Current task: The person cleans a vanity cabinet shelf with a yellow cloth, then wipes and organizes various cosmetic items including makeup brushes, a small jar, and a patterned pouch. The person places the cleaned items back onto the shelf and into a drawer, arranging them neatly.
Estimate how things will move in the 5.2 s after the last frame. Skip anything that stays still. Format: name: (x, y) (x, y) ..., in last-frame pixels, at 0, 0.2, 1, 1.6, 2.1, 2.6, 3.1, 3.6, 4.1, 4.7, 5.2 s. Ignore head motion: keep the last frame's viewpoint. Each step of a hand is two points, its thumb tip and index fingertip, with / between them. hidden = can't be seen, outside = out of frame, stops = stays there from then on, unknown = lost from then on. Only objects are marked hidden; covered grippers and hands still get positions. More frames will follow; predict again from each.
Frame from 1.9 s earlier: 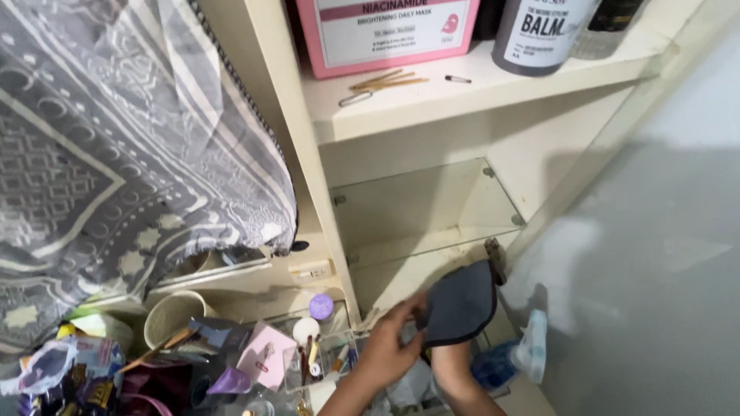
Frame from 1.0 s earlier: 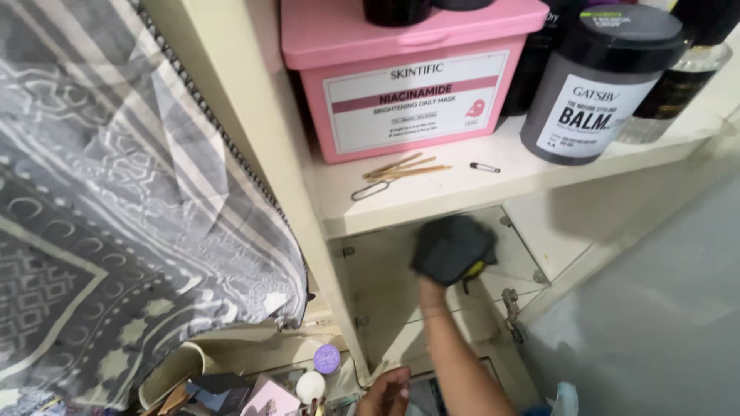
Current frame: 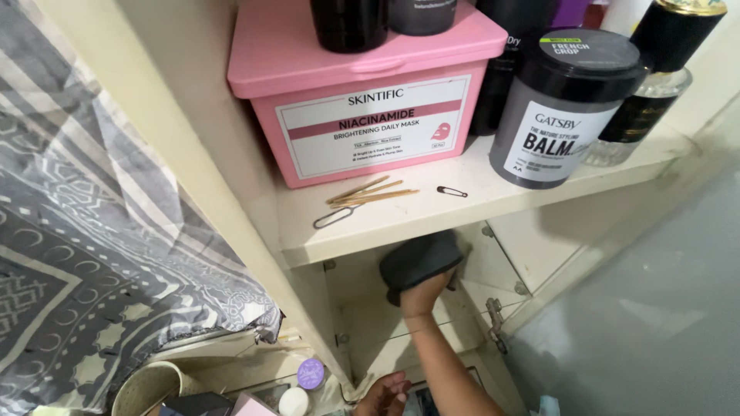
yellow and dark gray cloth: (421, 261) (451, 251) (473, 277) (480, 283) (476, 283) (442, 306) (423, 313) (393, 325) (448, 313) (403, 314) (391, 318)
left hand: (400, 393)/(397, 377) (399, 393)/(396, 376) (395, 393)/(395, 377) (402, 405)/(402, 386) (397, 359)/(399, 335) (392, 394)/(393, 371) (383, 410)/(384, 388) (389, 412)/(390, 387) outside/(392, 393) outside/(393, 397) outside/(379, 398)
right hand: (426, 251)/(445, 238) (456, 243)/(472, 234) (498, 274)/(485, 259) (502, 298)/(499, 277) (480, 284)/(496, 281) (429, 295)/(460, 279) (391, 325)/(398, 299) (372, 358)/(368, 329) (437, 313)/(441, 298) (393, 302)/(391, 295) (342, 338)/(345, 321)

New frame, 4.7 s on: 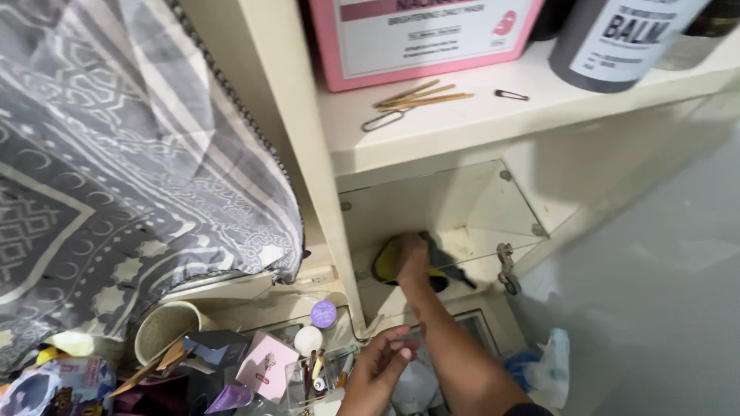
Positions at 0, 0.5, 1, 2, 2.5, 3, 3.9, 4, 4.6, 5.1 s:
yellow and dark gray cloth: (414, 259) (402, 262) (410, 255) (413, 287) (419, 289) (405, 275) (408, 261) (427, 256) (473, 266) (445, 319)
left hand: (407, 353)/(408, 331) (394, 354)/(396, 331) (394, 363)/(394, 342) (412, 372)/(414, 350) (410, 375)/(411, 353) (409, 368)/(411, 346) (409, 351)/(411, 331) (407, 351)/(409, 331) (411, 362)/(413, 341) (402, 337)/(387, 313)
right hand: (404, 247)/(402, 241) (355, 281)/(357, 266) (375, 265)/(374, 250) (388, 320)/(385, 311) (393, 320)/(391, 315) (391, 307)/(392, 299) (391, 290)/(385, 266) (408, 274)/(410, 251) (456, 269)/(467, 261) (495, 298)/(477, 288)

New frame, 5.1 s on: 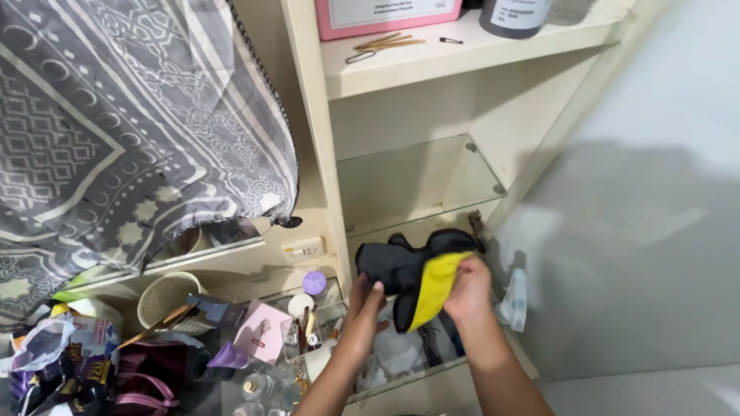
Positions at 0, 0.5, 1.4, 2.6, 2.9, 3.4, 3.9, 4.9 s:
yellow and dark gray cloth: (419, 274) (455, 288) (446, 335) (413, 252) (430, 245) (436, 264) (377, 269) (447, 265)
left hand: (381, 288)/(368, 275) (426, 323)/(397, 269) (456, 355)/(453, 345) (373, 333)/(360, 308) (369, 332)/(363, 309) (382, 329)/(379, 299) (380, 333)/(377, 304) (378, 337)/(378, 311)
right hand: (461, 253)/(444, 246) (499, 253)/(449, 242) (449, 346)/(426, 324) (392, 248)/(394, 234) (414, 228)/(419, 214) (426, 252)/(431, 242) (377, 270)/(374, 255) (416, 267)/(415, 251)

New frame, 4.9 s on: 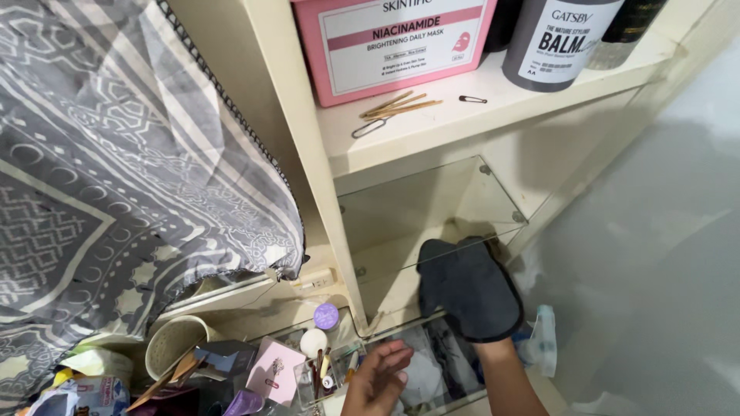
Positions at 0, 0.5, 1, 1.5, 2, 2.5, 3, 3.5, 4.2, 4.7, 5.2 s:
yellow and dark gray cloth: (471, 290) (404, 289) (403, 288) (400, 283) (443, 256) (450, 268) (432, 291) (391, 276) (444, 260) (403, 285) (453, 251)
left hand: (401, 375)/(398, 344) (384, 365)/(381, 334) (395, 367)/(394, 337) (400, 364)/(399, 340) (388, 365)/(386, 345) (392, 371)/(392, 347) (397, 370)/(398, 342) (387, 370)/(383, 349) (384, 363)/(382, 339) (382, 362)/(381, 339) (379, 359)/(378, 336)
right hand: (438, 293)/(435, 275) (366, 300)/(364, 287) (372, 296)/(370, 280) (364, 286)/(362, 266) (422, 244)/(441, 234) (440, 264)/(464, 258) (413, 283)/(416, 285) (372, 284)/(374, 263) (434, 273)/(441, 258) (372, 290)/(372, 274) (433, 254)/(448, 238)

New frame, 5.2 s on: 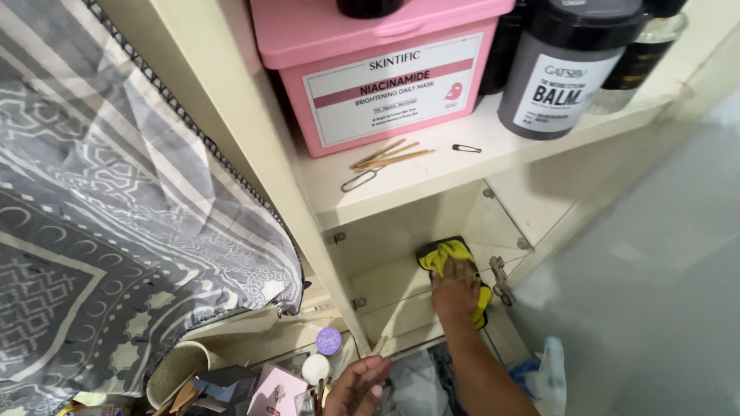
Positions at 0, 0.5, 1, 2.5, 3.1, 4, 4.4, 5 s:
yellow and dark gray cloth: (453, 272) (442, 320) (459, 415) (437, 367) (426, 395) outside outside (446, 387)
clear acrylic organizer with makeup brushes: (316, 401) (316, 401) (316, 401) (316, 401) outside outside (371, 412) outside
left hand: (377, 388)/(376, 364) (385, 387)/(383, 355) (420, 396)/(403, 358) outside/(286, 389) outside outside outside/(307, 396) outside/(302, 405)
right hand: (433, 275)/(448, 259) (459, 300)/(457, 301) (501, 374)/(467, 363) (450, 338)/(435, 333) (449, 393)/(421, 369) (470, 366)/(423, 371) outside outside/(400, 386)

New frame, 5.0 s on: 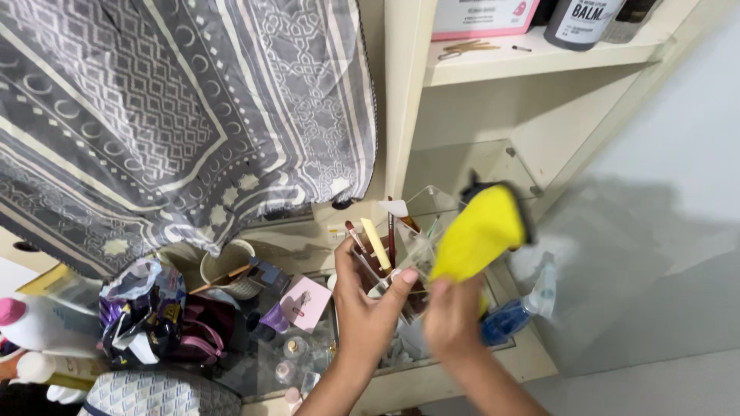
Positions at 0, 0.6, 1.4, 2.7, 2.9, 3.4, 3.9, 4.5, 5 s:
yellow and dark gray cloth: (478, 237) (486, 261) (466, 285) (455, 320) (439, 349) (494, 351) (507, 307) (468, 359) (492, 328)
clear acrylic organizer with makeup brushes: (405, 252) (430, 278) (424, 286) (425, 261) (429, 245) (454, 271) (473, 288) (462, 313) (435, 233)
left hand: (412, 273)/(369, 237) (408, 298)/(389, 240) (440, 351)/(372, 233) (421, 294)/(373, 249) (435, 282)/(381, 238) (454, 314)/(407, 253) (470, 320)/(427, 261) (437, 339)/(424, 227) (440, 264)/(380, 216)
right hand: (446, 283)/(439, 245) (520, 223)/(471, 225) (489, 269)/(449, 259) (496, 259)/(448, 248) (467, 283)/(415, 280) (536, 277)/(481, 276) (560, 263)/(506, 250) (506, 321)/(475, 304) (549, 283)/(498, 274)

